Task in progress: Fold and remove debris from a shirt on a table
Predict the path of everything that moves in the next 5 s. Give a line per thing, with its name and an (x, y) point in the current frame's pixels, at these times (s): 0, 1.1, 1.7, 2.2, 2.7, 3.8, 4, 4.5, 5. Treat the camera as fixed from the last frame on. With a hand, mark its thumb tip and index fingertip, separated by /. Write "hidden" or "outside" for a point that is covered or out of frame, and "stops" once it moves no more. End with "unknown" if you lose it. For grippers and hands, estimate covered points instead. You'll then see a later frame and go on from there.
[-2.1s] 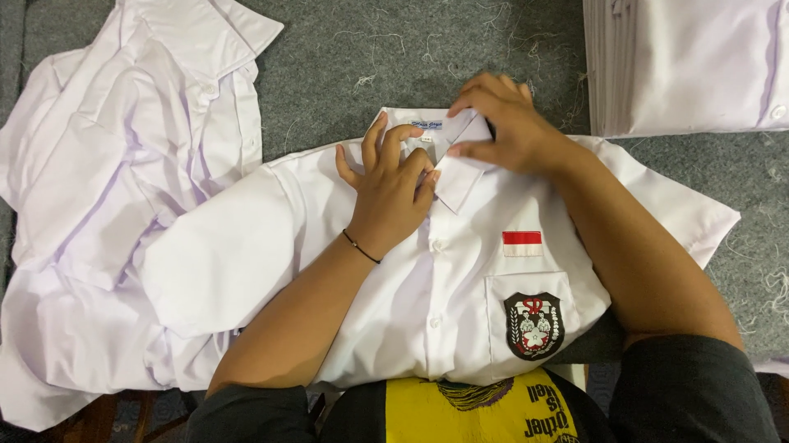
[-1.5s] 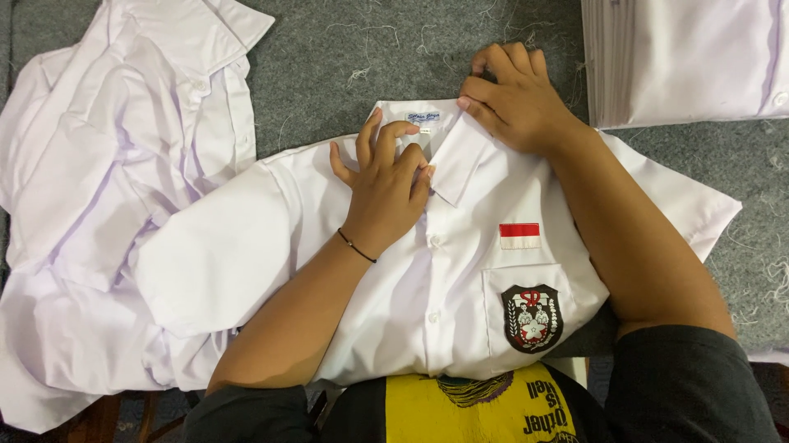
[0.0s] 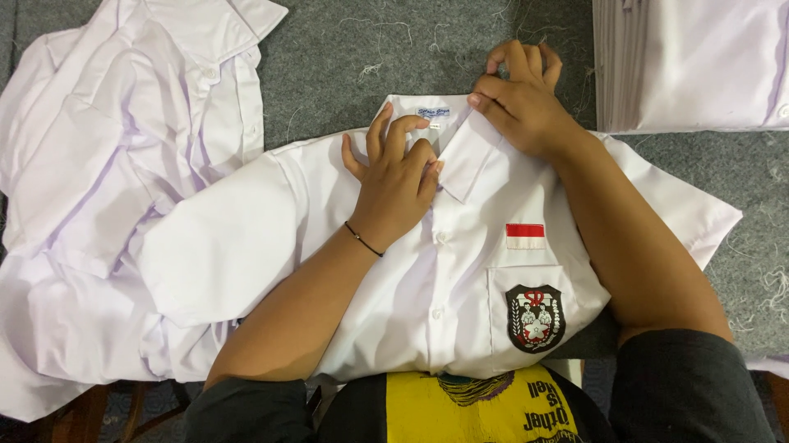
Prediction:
left hand: (429, 165)/(424, 172) (398, 141)/(396, 150) (401, 143)/(394, 155) (377, 117)/(375, 127) (390, 116)/(376, 116) (363, 128)/(361, 120) (379, 131)/(364, 123) (372, 123)/(374, 117) (437, 182)/(439, 153)
right hand: (475, 94)/(483, 106) (418, 170)/(435, 176) (419, 167)/(425, 173) (420, 172)/(426, 179) (423, 172)/(428, 177) (447, 163)/(433, 122) (461, 133)/(467, 88) (459, 117)/(498, 124) (457, 111)/(497, 118)

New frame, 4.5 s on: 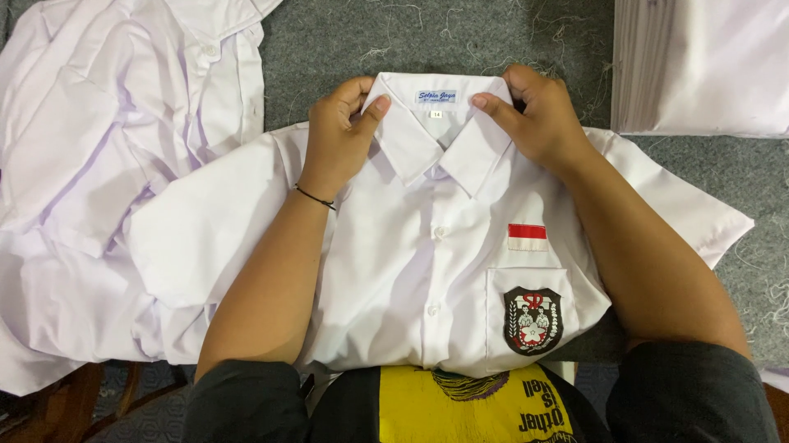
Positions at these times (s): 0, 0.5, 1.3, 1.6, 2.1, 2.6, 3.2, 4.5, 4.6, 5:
left hand: (386, 100)/(388, 94) (450, 166)/(454, 135) (439, 159)/(452, 163) (431, 157)/(454, 142) (401, 142)/(420, 143) (392, 134)/(403, 138) (407, 124)/(392, 88) (378, 105)/(366, 61) (386, 113)/(367, 62) (430, 162)/(394, 86)
right hand: (477, 99)/(517, 108) (474, 92)/(515, 102) (489, 98)/(489, 99) (486, 95)/(488, 94) (478, 97)/(489, 97) (484, 92)/(485, 93) (485, 93)/(479, 86) (440, 156)/(435, 92) (448, 142)/(457, 71) (445, 143)/(460, 69)

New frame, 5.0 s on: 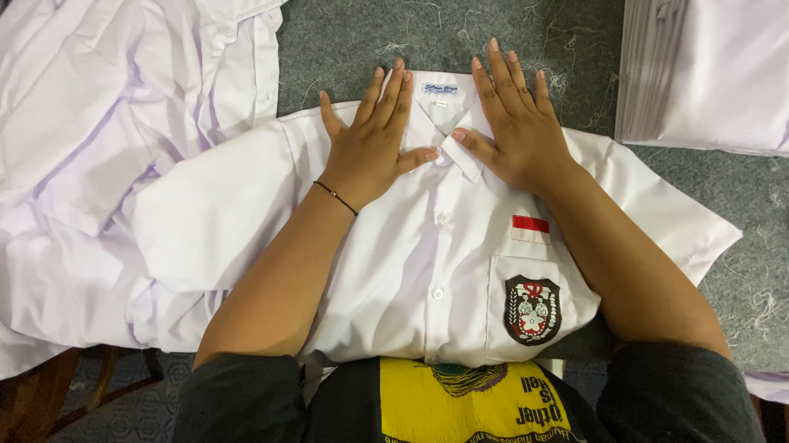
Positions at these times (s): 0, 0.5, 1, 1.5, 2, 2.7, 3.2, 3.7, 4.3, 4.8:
white short-sleeved shirt with pocket badge: (439, 241) (441, 240) (442, 238) (444, 244) (439, 233) (564, 181) (523, 225) (523, 225) (523, 225) (499, 220)
left hand: (439, 152)/(409, 75) (443, 155)/(414, 66) (447, 149)/(417, 70) (440, 144)/(406, 69) (253, 135)/(236, 110) (255, 180)/(262, 169) (320, 174)/(320, 135) (282, 201)/(284, 159) (350, 264)/(350, 246) (335, 247)/(338, 245)
right hand: (456, 134)/(476, 62) (458, 140)/(492, 52) (448, 149)/(481, 62) (472, 130)/(501, 60) (566, 137)/(583, 119) outside (643, 105)/(653, 76) (440, 244)/(426, 193) (436, 240)/(427, 191) (436, 238)/(426, 191)

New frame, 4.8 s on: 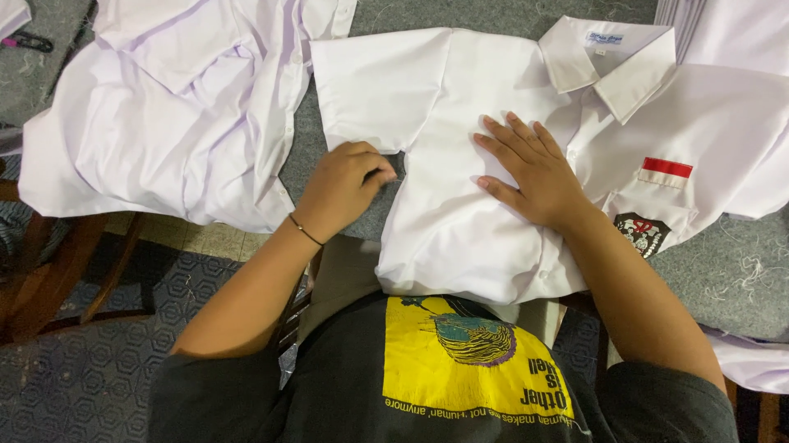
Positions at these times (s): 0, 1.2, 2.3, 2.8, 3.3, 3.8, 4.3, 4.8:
white short-sleeved shirt with pocket badge: (542, 170) (536, 166) (549, 173) (577, 177) (522, 98) (467, 77) (467, 69) (485, 68)
left hand: (388, 174)/(390, 174) (351, 160)/(351, 172) (372, 123)/(385, 110) (466, 56)/(451, 51) outside (364, 80)/(335, 47) (364, 138)/(348, 93) (344, 126)/(314, 94)
right hand: (480, 181)/(478, 140) (478, 181)/(475, 140) (588, 116)/(593, 94) (748, 92)/(756, 85) outside (600, 66)/(600, 76) (569, 47)/(584, 18) (610, 101)/(602, 110)

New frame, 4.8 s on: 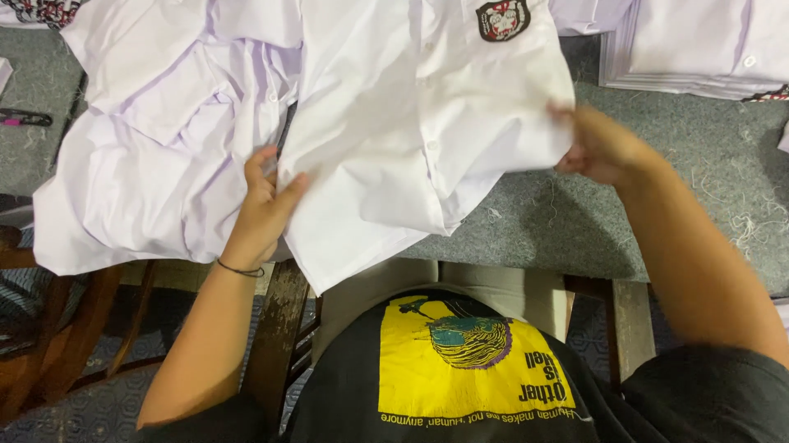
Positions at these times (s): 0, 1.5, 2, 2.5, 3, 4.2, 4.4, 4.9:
white short-sleeved shirt with pocket badge: (425, 105) (457, 109) (452, 101) (454, 92) stops
left hand: (302, 177)/(274, 150) (435, 244)/(462, 203) (442, 250)/(463, 232) (470, 212)/(464, 196) (470, 173)/(461, 122) (471, 167)/(467, 121) stops
right hand: (547, 117)/(544, 125) (515, 244)/(485, 212) (491, 257)/(469, 230) (496, 237)/(489, 221) (516, 118)/(512, 97) (492, 37)/(494, 34) (439, 56)/(453, 56) (458, 8)/(469, 30)

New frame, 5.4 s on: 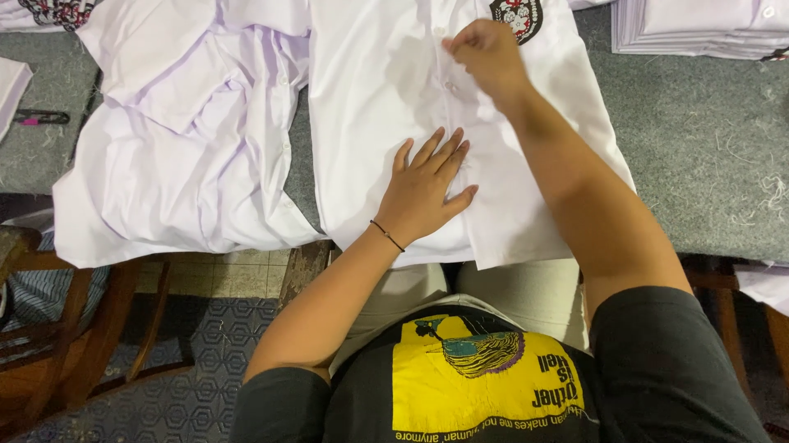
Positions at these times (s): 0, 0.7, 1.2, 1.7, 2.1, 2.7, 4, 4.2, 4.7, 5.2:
right hand: (446, 42)/(456, 52) (445, 57)/(448, 60) (442, 76)/(454, 78) (491, 25)/(489, 31) (459, 103)/(465, 101) (531, 45)/(522, 49) (632, 88)/(646, 92) (554, 156)/(552, 158) (490, 244)/(486, 245) (477, 241)/(463, 242)

